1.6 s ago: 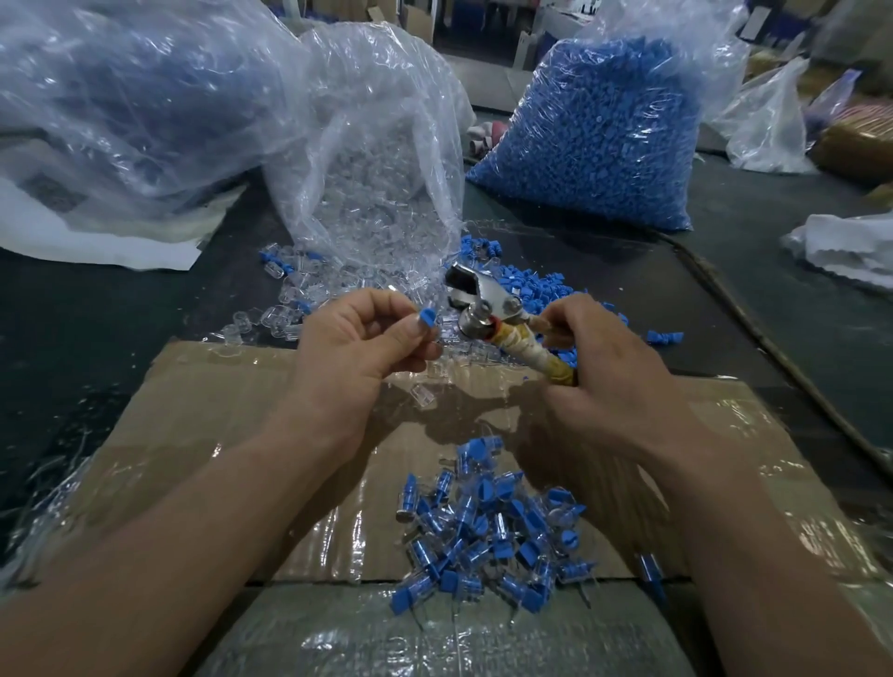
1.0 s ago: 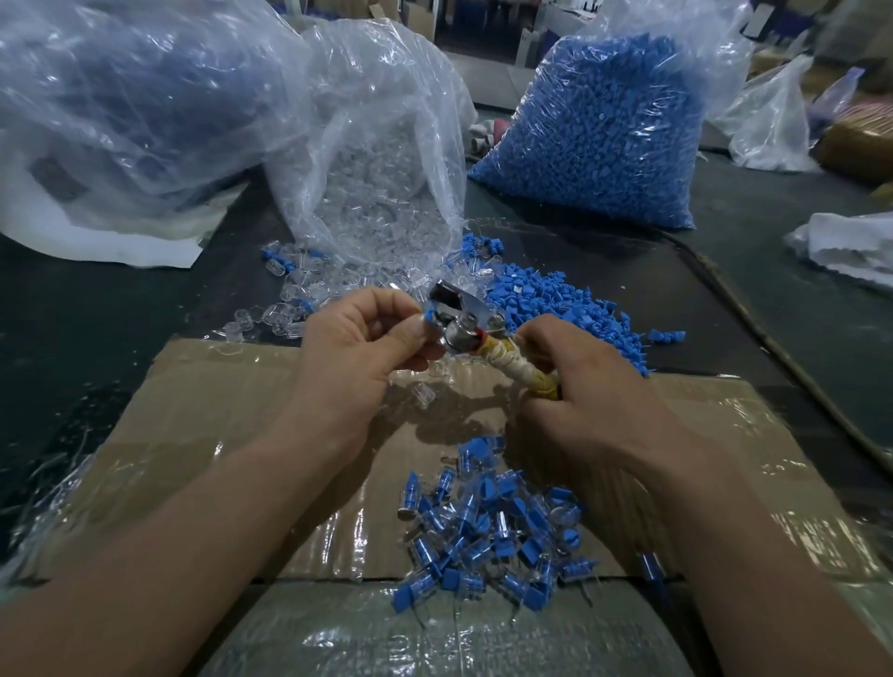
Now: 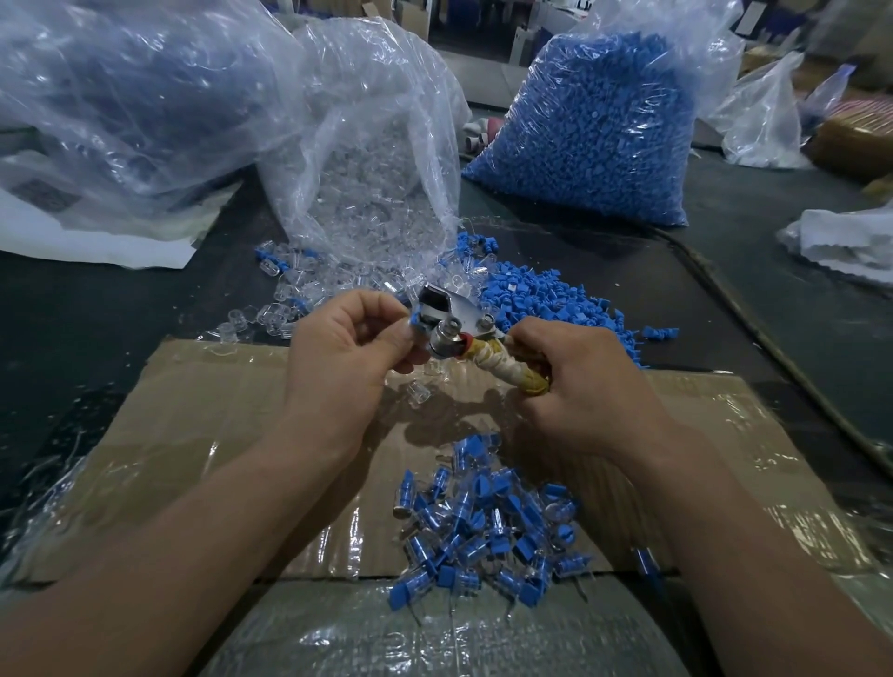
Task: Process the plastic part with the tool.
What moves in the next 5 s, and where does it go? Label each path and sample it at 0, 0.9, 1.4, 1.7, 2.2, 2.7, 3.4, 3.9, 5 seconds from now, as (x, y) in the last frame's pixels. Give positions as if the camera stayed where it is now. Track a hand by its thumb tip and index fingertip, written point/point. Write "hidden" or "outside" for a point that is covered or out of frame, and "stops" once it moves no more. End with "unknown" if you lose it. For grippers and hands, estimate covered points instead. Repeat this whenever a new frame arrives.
pliers with taped yellow handle: (486, 350) (518, 388) (516, 381) (517, 388) (514, 398) stops
assembled blue and clear plastic part: (416, 321) (491, 399) hidden hidden hidden hidden hidden hidden hidden
clear plastic cap: (416, 394) (416, 394) (416, 394) (416, 394) hidden hidden hidden (436, 382) (467, 368)
blue plastic plug: hidden hidden hidden hidden hidden hidden hidden (534, 328) (476, 361)
left hand: (414, 329)/(418, 323) (483, 410)/(488, 390) (489, 420)/(498, 415) (413, 338)/(415, 322) (437, 376)/(441, 357) (419, 348)/(431, 335) (421, 350)/(425, 320) (448, 368)/(450, 357) (458, 382)/(470, 361)
right hand: (497, 388)/(501, 364) (505, 428)/(504, 370) (518, 437)/(514, 356) (516, 439)/(520, 361) (518, 412)/(508, 361) (529, 329)/(529, 313) (534, 324)/(526, 307) (524, 329)/(526, 323) (476, 367)/(471, 350)

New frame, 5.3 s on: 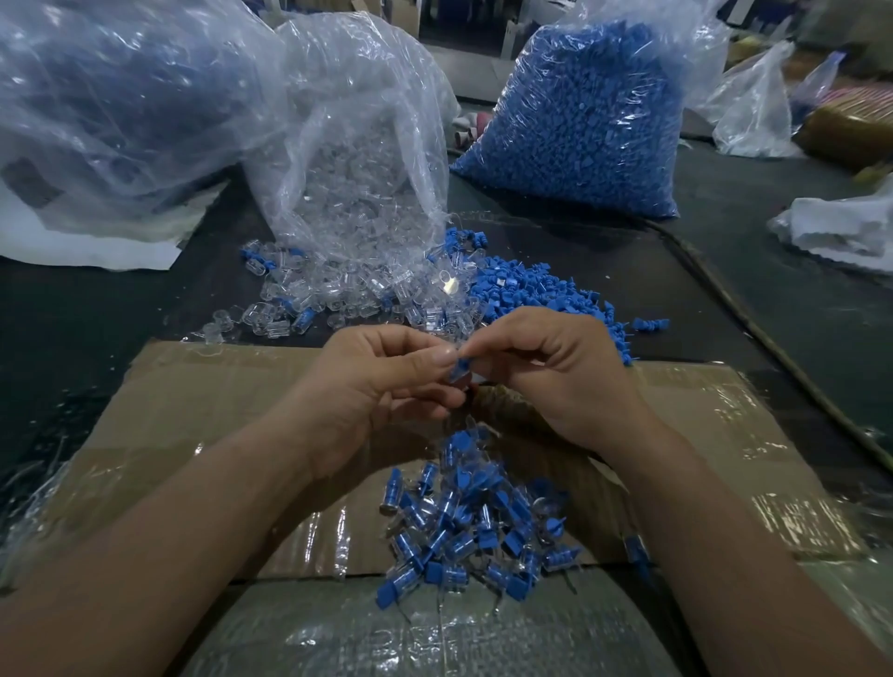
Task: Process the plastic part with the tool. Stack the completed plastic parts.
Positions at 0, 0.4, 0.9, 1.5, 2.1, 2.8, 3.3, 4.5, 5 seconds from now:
pliers with taped yellow handle: (492, 394) (492, 394) (492, 394) (492, 394) (492, 394) (492, 394) (499, 394) (483, 348) (485, 350)
clear plastic cap: (452, 366) (449, 369) (445, 353) (449, 352) (451, 361) (440, 356) (432, 349) (408, 325) (412, 329)
blue plastic plug: (462, 366) (457, 369) (454, 350) (461, 352) (462, 360) (447, 353) (439, 346) (415, 319) (417, 323)
left hand: (457, 373)/(462, 363) (451, 383)/(460, 364) (450, 367)/(446, 353) (449, 369)/(457, 352) (455, 379)/(455, 358) (443, 368)/(446, 359) (432, 358)/(430, 349) (410, 332)/(410, 323) (417, 337)/(418, 329)
right hand: (470, 364)/(448, 342) (453, 361)/(462, 343) (440, 371)/(434, 325) (456, 363)/(445, 314) (462, 365)/(445, 320) (491, 344)/(481, 318) (513, 450)/(502, 357) (485, 388)/(491, 351) (483, 387)/(486, 363)

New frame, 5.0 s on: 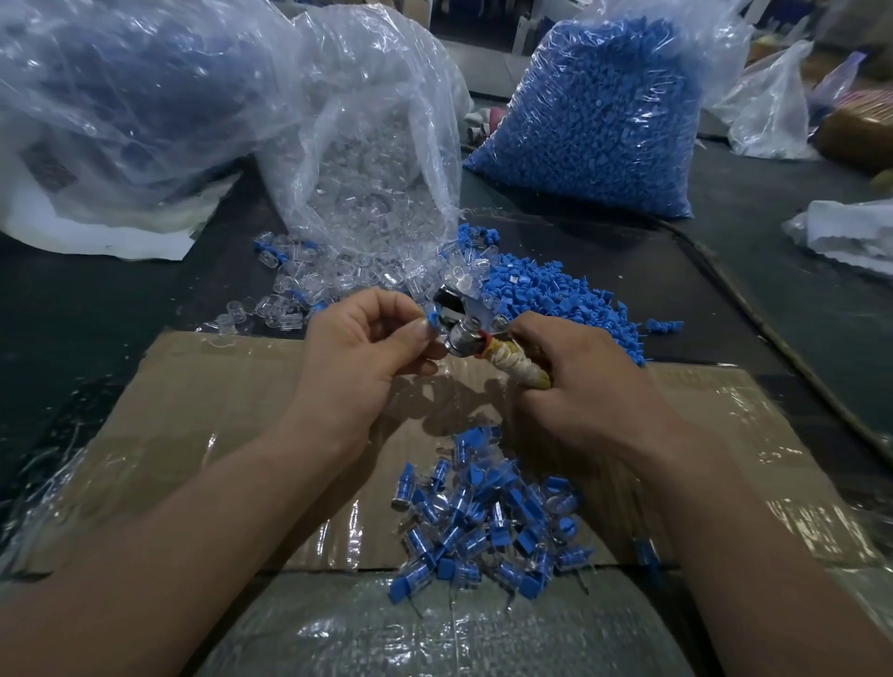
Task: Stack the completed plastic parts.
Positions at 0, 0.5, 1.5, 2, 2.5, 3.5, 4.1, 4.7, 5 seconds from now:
pliers with taped yellow handle: (500, 348) (492, 350) (517, 393) (502, 400) (509, 412) stops
clear plastic cap: (428, 324) (424, 323) (503, 440) hidden hidden hidden hidden hidden hidden
blue plastic plug: (433, 318) (427, 317) (512, 439) hidden hidden hidden hidden hidden hidden
clear plastic cap: hidden hidden hidden hidden hidden (427, 357) (456, 334) (446, 356) (445, 362)
blue plastic plug: hidden hidden hidden hidden hidden hidden (482, 338) (462, 356) (461, 362)
left hand: (432, 332)/(433, 324) (426, 329)/(430, 326) (506, 442)/(518, 433) (488, 377)/(489, 393) (402, 329)/(417, 291) (432, 351)/(441, 333) (459, 361)/(474, 309) (455, 367)/(464, 341) (452, 373)/(455, 350)
right hand: (496, 384)/(499, 360) (491, 383)/(491, 361) (488, 431)/(485, 352) (491, 390)/(488, 353) (510, 332)/(494, 302) (515, 336)/(498, 331) (480, 347)/(488, 323) (462, 366)/(477, 348) (461, 372)/(480, 357)

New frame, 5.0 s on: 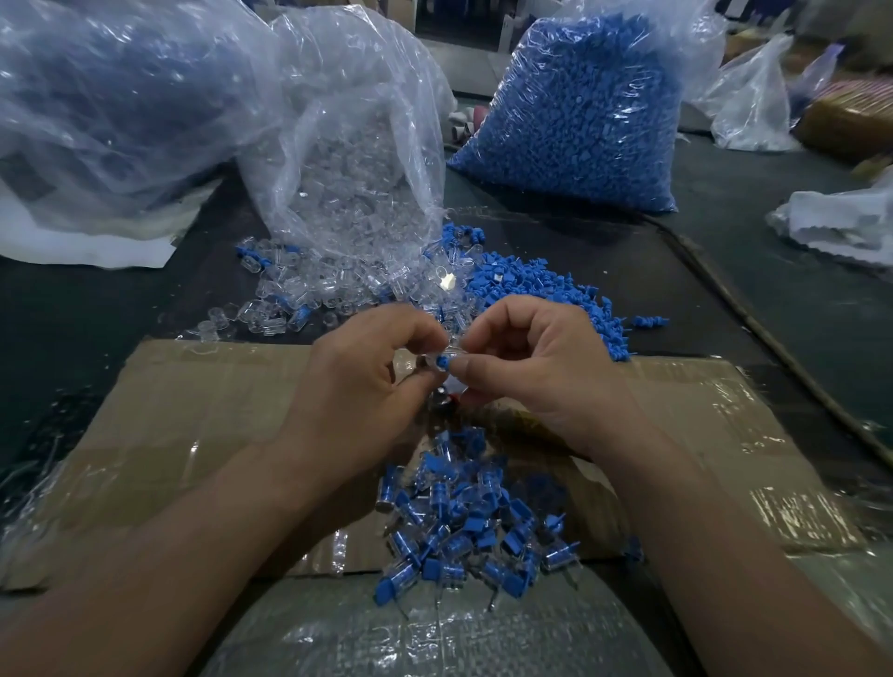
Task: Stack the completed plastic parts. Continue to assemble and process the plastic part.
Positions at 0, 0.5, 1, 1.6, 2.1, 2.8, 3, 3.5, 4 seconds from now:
pliers with taped yellow handle: (488, 413) (488, 413) (488, 413) (488, 413) (488, 413) (488, 413) (488, 413) (483, 402) (488, 370)
clear plastic cap: (428, 362) (432, 364) (445, 354) (441, 359) (449, 350) (442, 356) (435, 347) (424, 338) (412, 328)
blue plastic plug: (442, 362) hidden hidden (451, 359) (460, 349) (451, 356) (442, 344) (433, 335) (418, 324)
left hand: (436, 373)/(437, 350) (448, 376)/(448, 353) (457, 370)/(466, 343) (447, 369)/(451, 356) (443, 371)/(455, 351) (446, 367)/(451, 356) (431, 359)/(431, 348) (425, 347)/(423, 334) (413, 339)/(411, 327)
right hand: (443, 371)/(460, 356) (441, 377)/(466, 349) (447, 366)/(448, 335) (436, 383)/(432, 347) (444, 366)/(445, 335) (441, 375)/(437, 330) (512, 303)/(515, 283) (513, 466)/(486, 360) (516, 391)/(505, 379)

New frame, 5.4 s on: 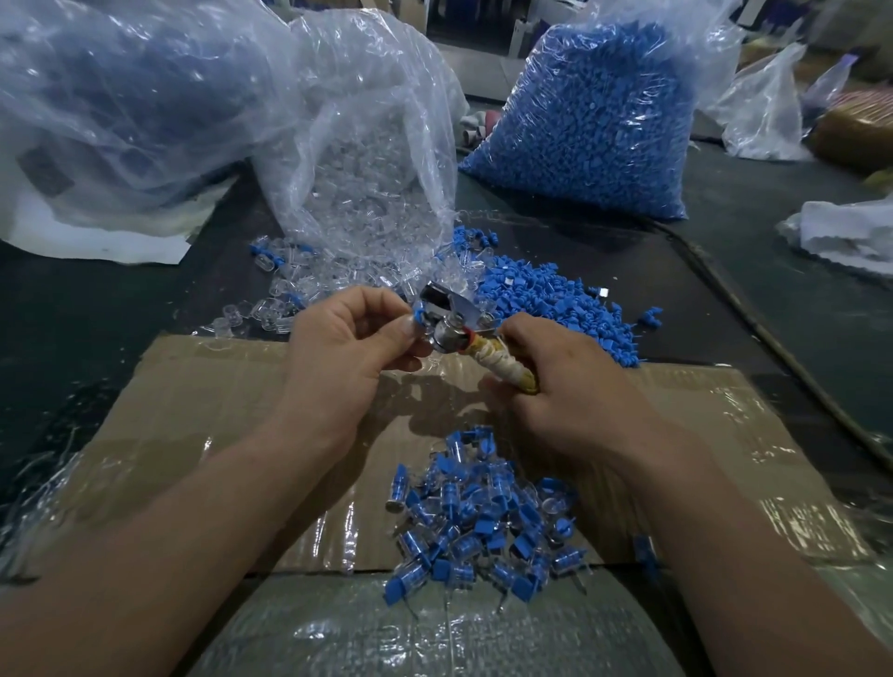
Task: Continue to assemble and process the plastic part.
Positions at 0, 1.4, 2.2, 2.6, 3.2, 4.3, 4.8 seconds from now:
pliers with taped yellow handle: (486, 346) (504, 357) (505, 396) (490, 399) stops
clear plastic cap: (416, 321) (462, 348) hidden hidden hidden hidden hidden
blue plastic plug: (419, 315) (471, 345) (505, 467) hidden hidden hidden hidden
left hand: (419, 326)/(417, 319) (456, 356)/(463, 343) (498, 454)/(500, 444) (409, 326)/(418, 324) (419, 341)/(420, 310) (364, 323)/(387, 309) (408, 333)/(431, 302)
right hand: (472, 378)/(490, 355) (490, 382)/(493, 327) (479, 439)/(478, 355) (490, 419)/(476, 349) (493, 361)/(498, 355) stops

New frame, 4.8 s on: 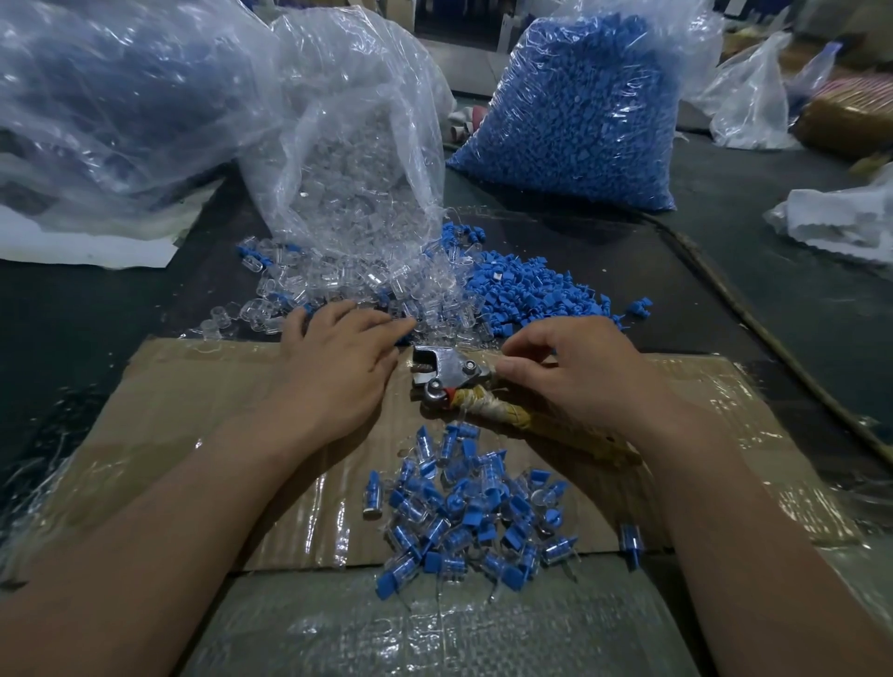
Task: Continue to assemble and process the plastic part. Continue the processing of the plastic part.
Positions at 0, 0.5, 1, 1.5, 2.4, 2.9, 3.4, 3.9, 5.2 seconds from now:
clear plastic cap: hidden hidden hidden (384, 365) (428, 332) (444, 341) (444, 356) (444, 343) (443, 355)
blue plastic plug: (406, 338) (405, 346) (404, 355) (404, 323) (482, 339) (481, 329) (470, 349) stops
left hand: (397, 329)/(419, 298) (403, 337)/(421, 325) (403, 350)/(409, 342) (397, 324)/(407, 301) (438, 353)/(446, 308) (447, 363)/(454, 338) (451, 368)/(458, 341) (442, 359)/(449, 338) (428, 359)/(449, 352)
right hand: (486, 360)/(487, 349) (484, 361)/(486, 351) (486, 361)/(485, 351) (484, 357)/(484, 348) (468, 347)/(473, 338) (465, 342)/(473, 330) (448, 358)/(453, 347) (447, 361)/(443, 321) (449, 363)/(443, 330)

